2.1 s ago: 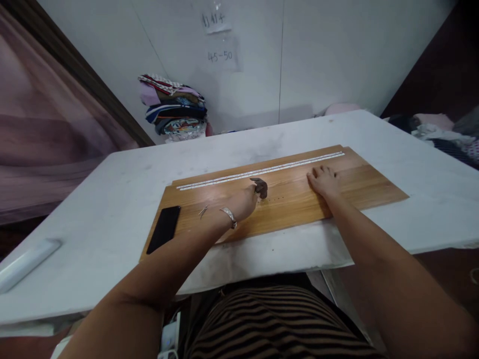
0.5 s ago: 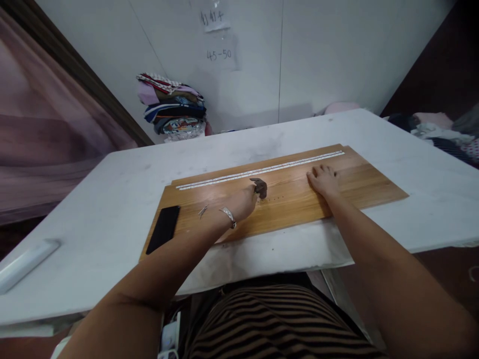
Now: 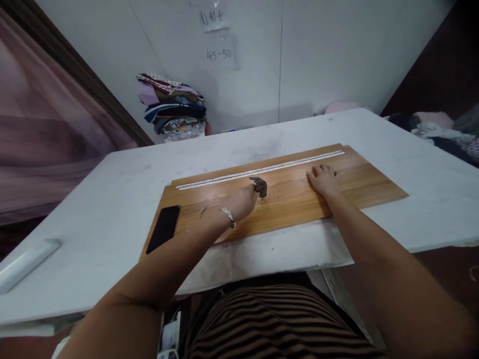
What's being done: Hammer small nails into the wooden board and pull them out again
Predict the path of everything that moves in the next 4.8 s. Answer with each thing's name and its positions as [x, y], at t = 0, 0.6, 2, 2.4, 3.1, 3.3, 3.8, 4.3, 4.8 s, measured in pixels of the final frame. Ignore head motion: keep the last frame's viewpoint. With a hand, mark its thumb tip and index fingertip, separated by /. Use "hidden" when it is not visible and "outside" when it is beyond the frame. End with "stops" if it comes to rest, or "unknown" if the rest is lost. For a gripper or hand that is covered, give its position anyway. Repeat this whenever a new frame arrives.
claw hammer with yellow and black handle: [259, 185] [258, 186] [259, 187] [260, 188] [259, 187] [260, 188] [260, 188] [256, 183] [250, 169]
left hand: [256, 194]/[256, 195] [255, 194]/[256, 195] [256, 195]/[256, 195] [256, 196]/[257, 196] [256, 195]/[257, 195] [256, 197]/[257, 197] [256, 196]/[257, 197] [256, 190]/[256, 193] [255, 159]/[257, 172]
right hand: [309, 172]/[312, 171] [309, 172]/[312, 171] [309, 172]/[312, 171] [309, 172]/[311, 172] [309, 171]/[311, 171] [309, 172]/[312, 171] [310, 172]/[311, 171] [309, 172]/[311, 172] [284, 176]/[282, 171]

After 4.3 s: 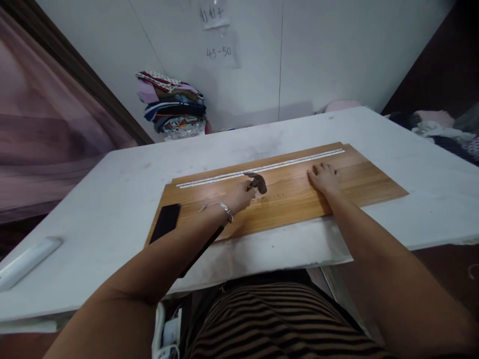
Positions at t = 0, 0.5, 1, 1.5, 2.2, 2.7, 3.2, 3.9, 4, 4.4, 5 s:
claw hammer with yellow and black handle: [256, 182] [250, 167] [260, 167] [273, 187] stops
left hand: [256, 188]/[256, 192] [255, 158]/[258, 170] [256, 167]/[259, 174] [226, 221]/[232, 220] [230, 223]/[234, 220] stops
right hand: [309, 171]/[311, 170] [284, 175]/[282, 170] [257, 179]/[260, 173] [281, 198]/[274, 193] stops

